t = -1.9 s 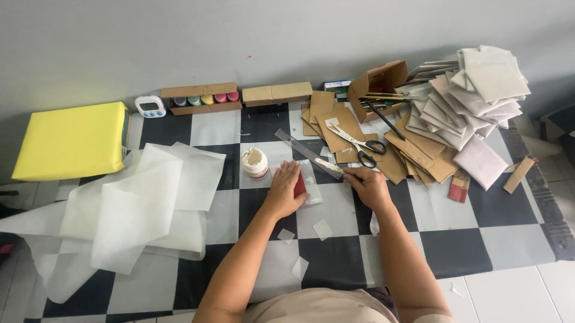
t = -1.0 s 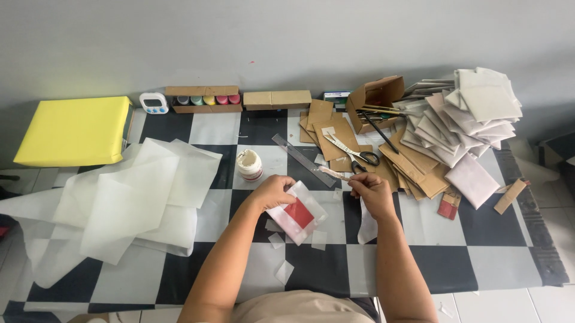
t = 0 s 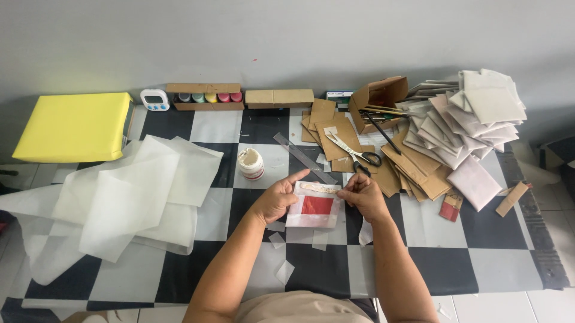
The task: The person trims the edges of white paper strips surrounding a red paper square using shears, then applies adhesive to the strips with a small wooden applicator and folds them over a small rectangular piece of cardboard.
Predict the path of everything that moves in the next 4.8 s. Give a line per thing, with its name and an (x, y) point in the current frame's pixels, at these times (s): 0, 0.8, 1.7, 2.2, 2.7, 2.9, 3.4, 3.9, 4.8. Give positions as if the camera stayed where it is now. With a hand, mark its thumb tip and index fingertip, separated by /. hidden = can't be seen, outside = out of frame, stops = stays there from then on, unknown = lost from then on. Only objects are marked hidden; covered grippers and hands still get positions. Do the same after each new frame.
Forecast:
white paper-wrapped card with red center: (315, 205) (316, 203) (316, 202) (315, 202) (308, 193) (306, 189) (313, 163) (284, 167) (286, 172)
small wooden glue applicator stick: (326, 190) (335, 185) (329, 186) (333, 185) (357, 171) (339, 185) (328, 159) (336, 175) (322, 176)
left hand: (296, 206)/(310, 169) (295, 203)/(313, 169) (301, 201)/(309, 162) (298, 195)/(297, 153) (287, 189)/(280, 147) (287, 184)/(277, 146) (317, 203)/(316, 162) (289, 184)/(286, 162) (289, 196)/(291, 173)
right hand: (338, 195)/(349, 188) (348, 189)/(364, 184) (338, 191)/(358, 189) (343, 191)/(362, 188) (359, 183)/(361, 183) (340, 189)/(344, 190) (332, 174)/(332, 178) (344, 189)/(346, 193) (331, 188)/(332, 191)

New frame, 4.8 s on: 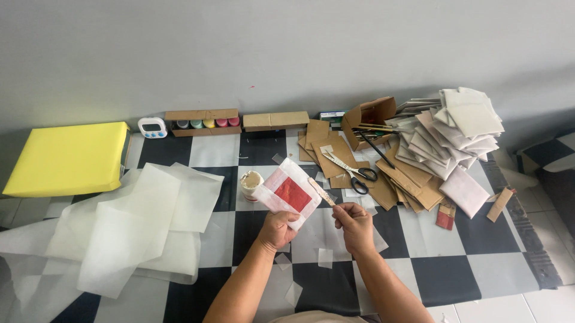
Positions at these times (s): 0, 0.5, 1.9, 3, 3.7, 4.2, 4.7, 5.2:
white paper-wrapped card with red center: (290, 194) (288, 192) (287, 193) (291, 193) (292, 194) (295, 210) (290, 214) (290, 214)
small wooden glue applicator stick: (324, 195) (331, 190) (336, 186) (336, 186) (319, 192) (334, 162) (259, 176) (253, 164)
left hand: (295, 217)/(296, 194) (292, 219)/(292, 191) (292, 219)/(293, 193) (296, 221)/(299, 194) (297, 223)/(299, 195) (301, 223)/(304, 210) (259, 215)/(256, 209) (242, 218)/(242, 233)
right hand: (333, 206)/(335, 209) (341, 206)/(344, 208) (348, 204)/(346, 201) (349, 200)/(351, 198) (333, 208)/(330, 206) (328, 176)/(322, 172) (261, 181)/(255, 171) (309, 191)/(313, 204)

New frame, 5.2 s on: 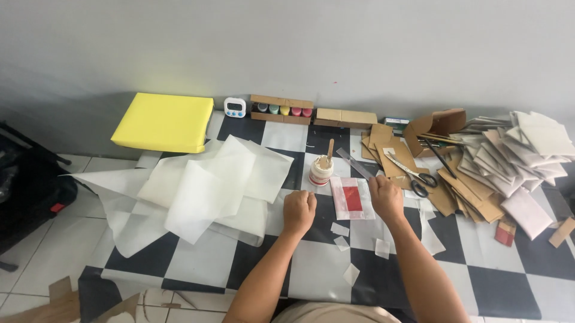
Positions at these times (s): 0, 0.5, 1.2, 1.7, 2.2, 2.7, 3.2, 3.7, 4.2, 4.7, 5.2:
white paper-wrapped card with red center: (352, 198) (350, 191) (356, 184) (355, 184) (355, 187) (353, 189) (351, 187) (354, 184) (355, 191) stops
clear plastic ruler: (360, 168) (360, 168) (372, 159) (378, 156) (385, 154) (392, 150) stops
left hand: (310, 192)/(308, 206) (343, 206)/(339, 193) (358, 197)/(352, 174) (356, 199)/(349, 173) (357, 200)/(349, 172) (358, 201)/(350, 174) (356, 203)/(352, 178) (355, 188)/(362, 176) (356, 186)/(357, 174) (369, 188)/(358, 173) (370, 196)/(357, 173)
right hand: (373, 178)/(375, 191) (389, 182)/(389, 177) (391, 178)/(388, 174) (386, 181)/(383, 176) (388, 177)/(386, 171) (379, 189)/(370, 182) (377, 205)/(363, 206) (365, 209)/(360, 210) (383, 201)/(377, 195) (362, 203)/(375, 203) (370, 200)/(380, 203)

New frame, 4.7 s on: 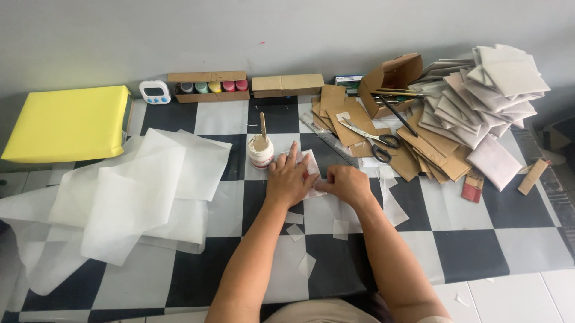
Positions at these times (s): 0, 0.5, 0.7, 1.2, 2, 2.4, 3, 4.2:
white paper-wrapped card with red center: (311, 173) (311, 173) (311, 173) (309, 172) (319, 159) (323, 158) (325, 173) (324, 167)
left hand: (318, 174)/(308, 156) (321, 182)/(307, 156) (320, 181)/(307, 156) (323, 183)/(305, 153) (307, 162)/(296, 139) (321, 155)/(318, 165) (326, 158)/(322, 167) (323, 155)/(316, 171)
right hand: (316, 189)/(330, 187) (324, 186)/(335, 187) (321, 190)/(334, 188) (318, 193)/(333, 189) (329, 165)/(339, 148) (327, 160)/(331, 150) (324, 160)/(325, 160) (325, 154)/(326, 153)

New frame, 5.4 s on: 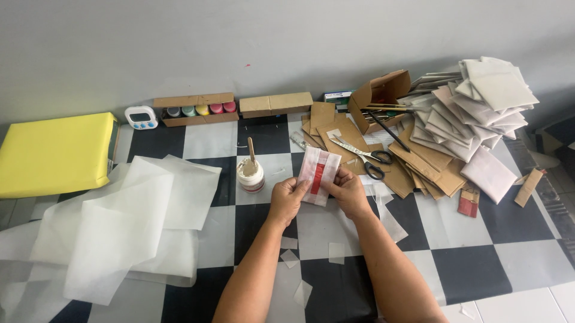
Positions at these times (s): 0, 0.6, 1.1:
white paper-wrapped card with red center: (318, 177) (318, 167) (317, 164)
left hand: (308, 181)/(309, 191) (311, 175)/(313, 174) (308, 180)/(311, 175)

